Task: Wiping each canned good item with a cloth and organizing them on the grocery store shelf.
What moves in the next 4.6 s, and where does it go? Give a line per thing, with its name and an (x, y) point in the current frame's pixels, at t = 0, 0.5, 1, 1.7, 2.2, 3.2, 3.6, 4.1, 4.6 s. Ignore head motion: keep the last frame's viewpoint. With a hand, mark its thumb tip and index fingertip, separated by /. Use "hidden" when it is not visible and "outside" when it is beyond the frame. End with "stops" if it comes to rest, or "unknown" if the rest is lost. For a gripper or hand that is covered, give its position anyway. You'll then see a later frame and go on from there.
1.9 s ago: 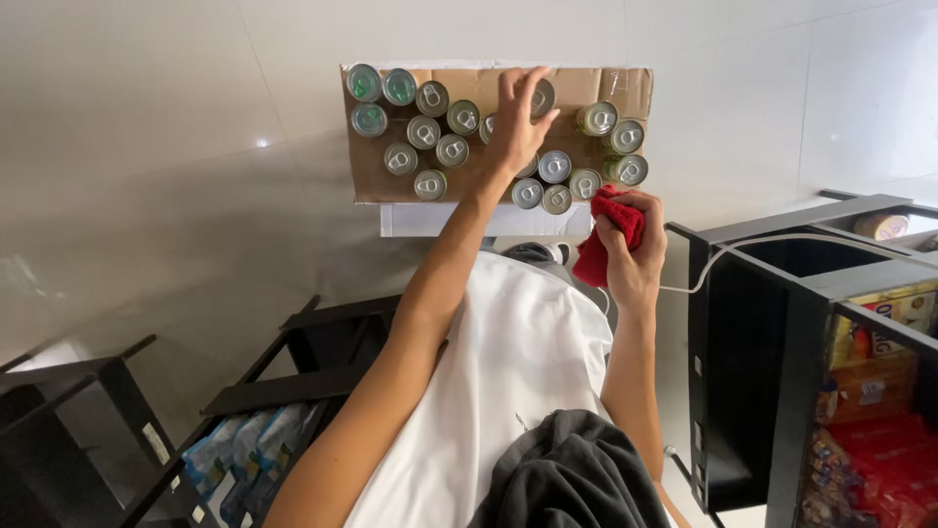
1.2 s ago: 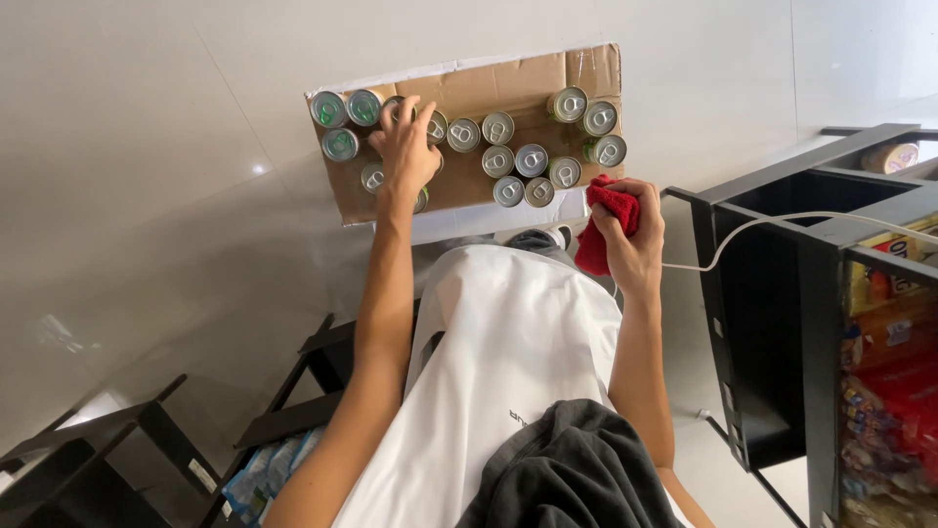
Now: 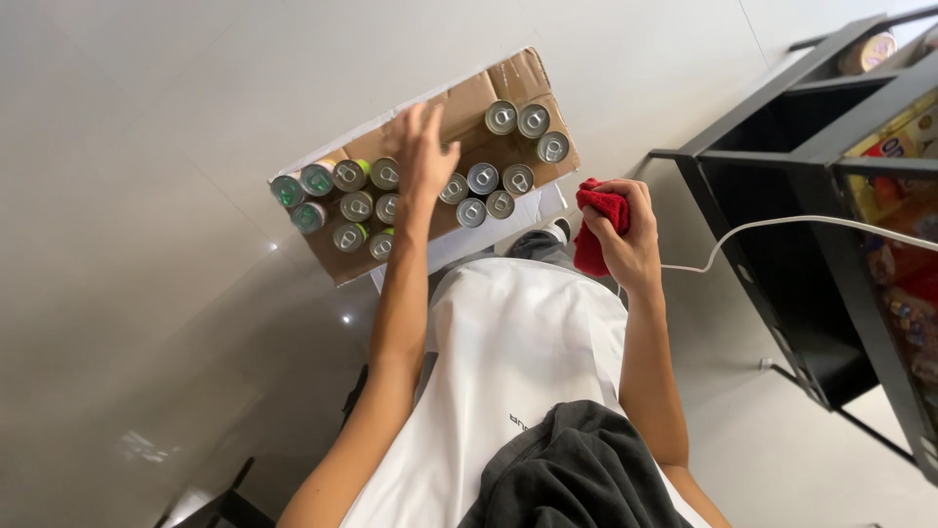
red cloth: (599, 224) (643, 237) (810, 312) (912, 463) outside outside outside outside outside
green can with yellow band: (501, 117) (506, 131) (748, 296) (876, 399) outside outside outside outside outside
left hand: (456, 148)/(435, 108) (507, 138)/(480, 98) (767, 268)/(770, 262) (917, 408)/(879, 390) outside outside outside outside outside
right hand: (586, 210)/(597, 195) (645, 220)/(658, 200) (819, 289)/(844, 286) (909, 451)/(937, 458) outside outside outside outside outside

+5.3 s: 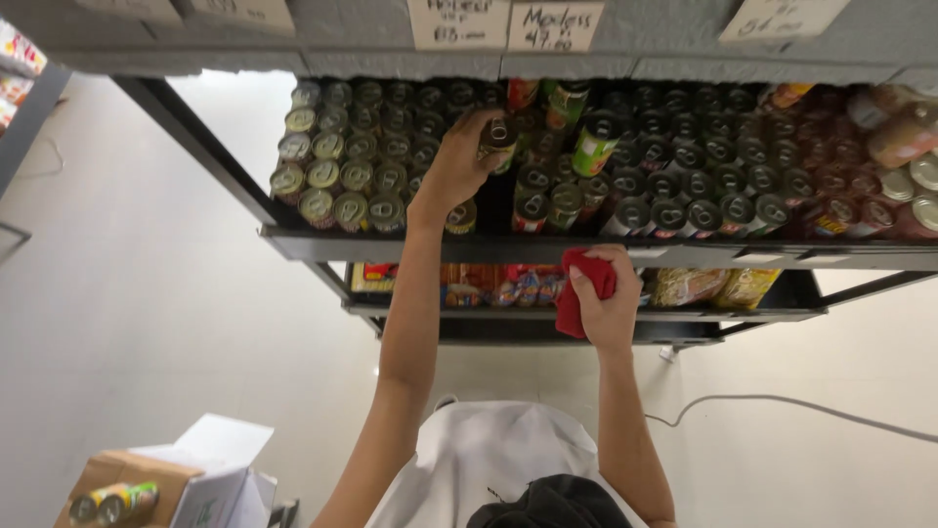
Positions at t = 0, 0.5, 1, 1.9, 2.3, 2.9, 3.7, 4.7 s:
red cloth: (583, 290) (578, 282) (599, 302) (630, 318) (645, 325) (599, 287) (613, 309) (544, 322)
green-label can: (566, 103) (566, 103) (591, 94) (650, 135) (691, 125) stops
dark green-label can: hidden hidden hidden (562, 90) (561, 92) hidden hidden (656, 146)
red Fresca can: (522, 94) (522, 94) (522, 94) (522, 94) (522, 94) (561, 102) (608, 111) (616, 143)
left hand: (507, 151)/(505, 109) (510, 137)/(509, 95) (586, 97)/(577, 84) (643, 157)/(617, 111) (617, 95)/(593, 78) (575, 77)/(537, 54) (650, 148)/(632, 100) (521, 339)/(527, 315)
right hand: (576, 268)/(588, 260) (569, 262)/(579, 254) (593, 283)/(603, 274) (623, 301)/(634, 291) (638, 303)/(650, 296) (590, 267)/(602, 257) (604, 290)/(614, 279) (532, 313)/(538, 296)

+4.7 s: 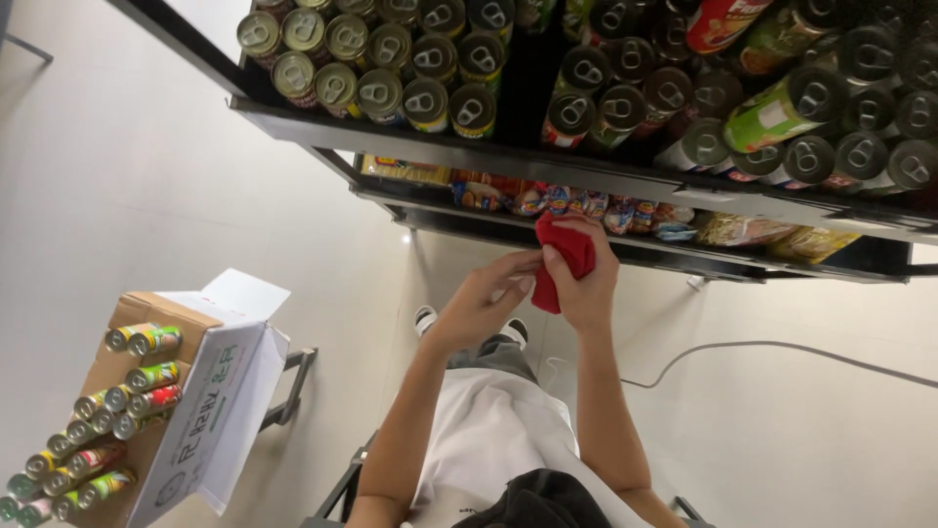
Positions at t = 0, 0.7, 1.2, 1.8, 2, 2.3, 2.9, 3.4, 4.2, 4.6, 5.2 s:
red cloth: (561, 260) (196, 368) (28, 432) outside (3, 368) outside outside outside outside (32, 383) (289, 396)
red-label can: hidden hidden (14, 464) (88, 421) (95, 424) (126, 439) (101, 456) stops
green and orange can: hidden (125, 422) (125, 422) (125, 422) (125, 422) (125, 422) (124, 422) (78, 454) outside (63, 388) (267, 381)
left hand: (529, 278)/(542, 250) (110, 383)/(114, 363) (68, 463)/(63, 455) (100, 403)/(100, 429) (95, 408)/(116, 421) (120, 449)/(138, 445) (141, 425)/(117, 422) (87, 454)/(97, 458) outside (45, 353)/(110, 346) (265, 368)/(299, 337)
right hand: (548, 248)/(561, 227) (184, 368)/(175, 350) (20, 439)/(6, 425) outside outside outside outside outside outside (44, 384)/(20, 368) (293, 390)/(302, 378)

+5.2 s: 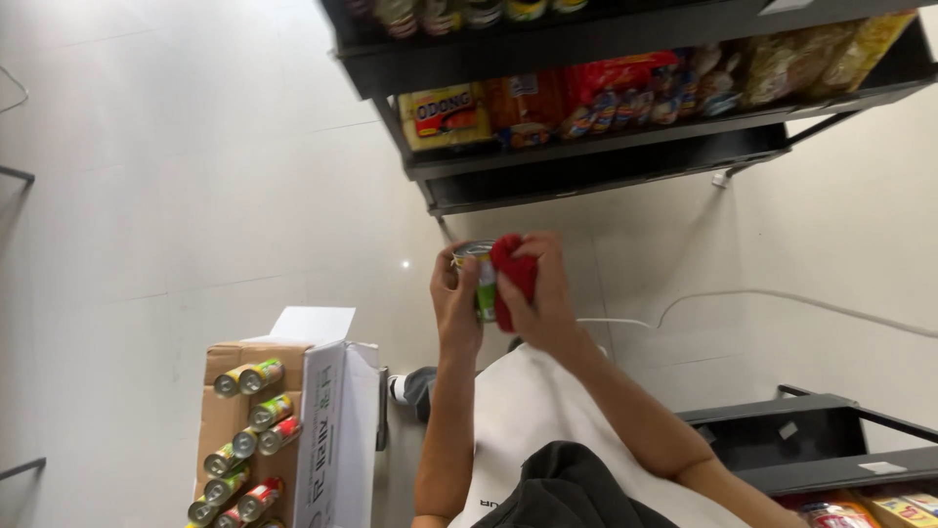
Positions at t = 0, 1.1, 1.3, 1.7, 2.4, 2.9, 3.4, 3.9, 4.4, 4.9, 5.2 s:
red cloth: (513, 279) (669, 76) (681, 59) (714, 48) (713, 59) (714, 73) (606, 121) (360, 379) (266, 404) (233, 357) (222, 356)
green and orange can: (478, 282) (600, 95) outside outside outside hidden hidden hidden hidden hidden hidden
green can with yellow band: (261, 375) (261, 375) (261, 375) (261, 375) (261, 375) (261, 375) (261, 375) (261, 375) (261, 375) (261, 371) (215, 378)
left hand: (471, 270)/(478, 247) (601, 70)/(585, 61) outside outside outside outside (542, 109)/(526, 94) (374, 385)/(374, 364) (297, 425)/(275, 431) (262, 356)/(248, 378) (220, 376)/(197, 381)
right hand: (512, 276)/(525, 252) (668, 69)/(682, 53) (690, 37)/(698, 30) (718, 28)/(725, 17) (715, 40)/(721, 28) (713, 52)/(720, 42) (590, 116)/(595, 89) (355, 390)/(317, 373) (264, 413)/(240, 408) (229, 371)/(216, 343) (228, 367)/(204, 344)

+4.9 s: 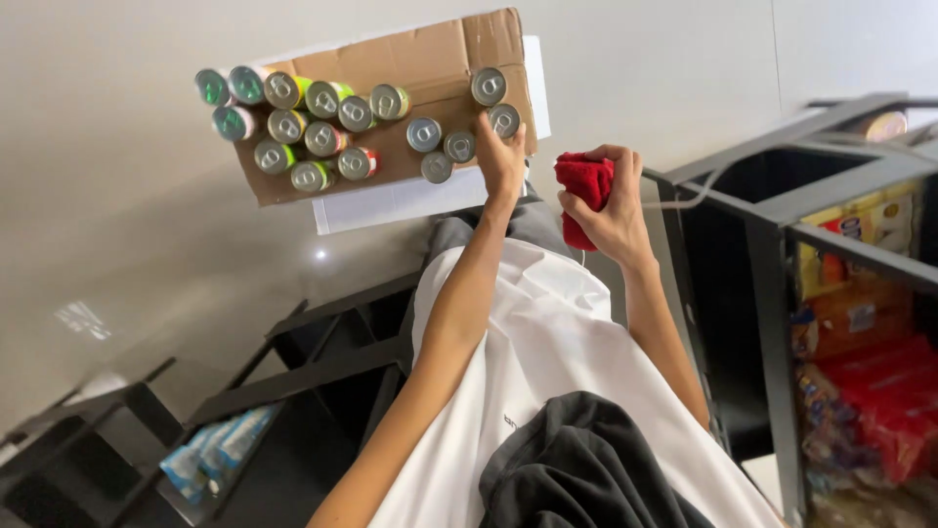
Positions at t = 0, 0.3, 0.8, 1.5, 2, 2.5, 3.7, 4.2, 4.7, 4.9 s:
red cloth: (583, 197) (590, 195) (603, 316) outside outside outside outside outside outside outside
green can with yellow band: (501, 122) (545, 169) (572, 264) (696, 521) outside outside outside outside outside outside
left hand: (524, 126)/(489, 108) (558, 192)/(535, 143) (595, 268)/(594, 230) outside/(718, 512) outside outside outside outside outside outside
right hand: (564, 197)/(594, 158) (574, 203)/(602, 163) (617, 295)/(641, 298) outside outside outside outside outside outside outside

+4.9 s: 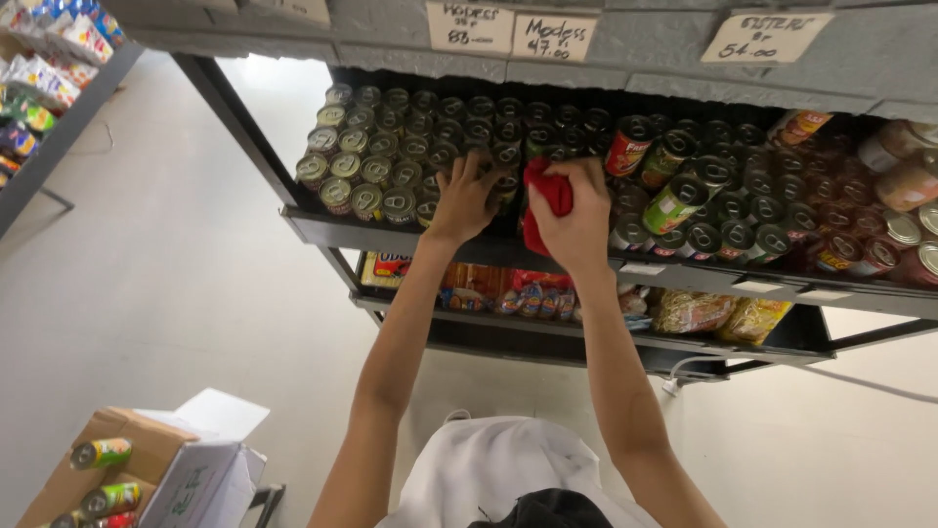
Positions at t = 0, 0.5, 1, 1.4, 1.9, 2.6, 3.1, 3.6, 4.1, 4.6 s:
red cloth: (545, 202) (397, 312) (157, 492) (97, 441) (63, 411) (38, 390) (58, 425) (171, 453) (410, 462) (478, 411)
green can with yellow band: (100, 453) (100, 453) (100, 453) (100, 453) (103, 443) outside (47, 425) (185, 444) (387, 465) (467, 366)
left hand: (494, 200)/(506, 169) (359, 394)/(357, 377) outside/(149, 525) (106, 484)/(70, 490) (126, 431)/(98, 443) (6, 442)/outside (36, 397)/(97, 399) (181, 405)/(223, 405) (386, 418)/(416, 438) (445, 341)/(484, 353)
right hand: (534, 188)/(549, 174) (381, 300)/(386, 288) (133, 488)/(135, 475) (62, 434)/(81, 427) (47, 406)/(59, 395) (34, 385)/(26, 372) (62, 418)/(52, 409) (171, 451)/(172, 442) (401, 455)/(412, 452) (464, 414)/(470, 397)

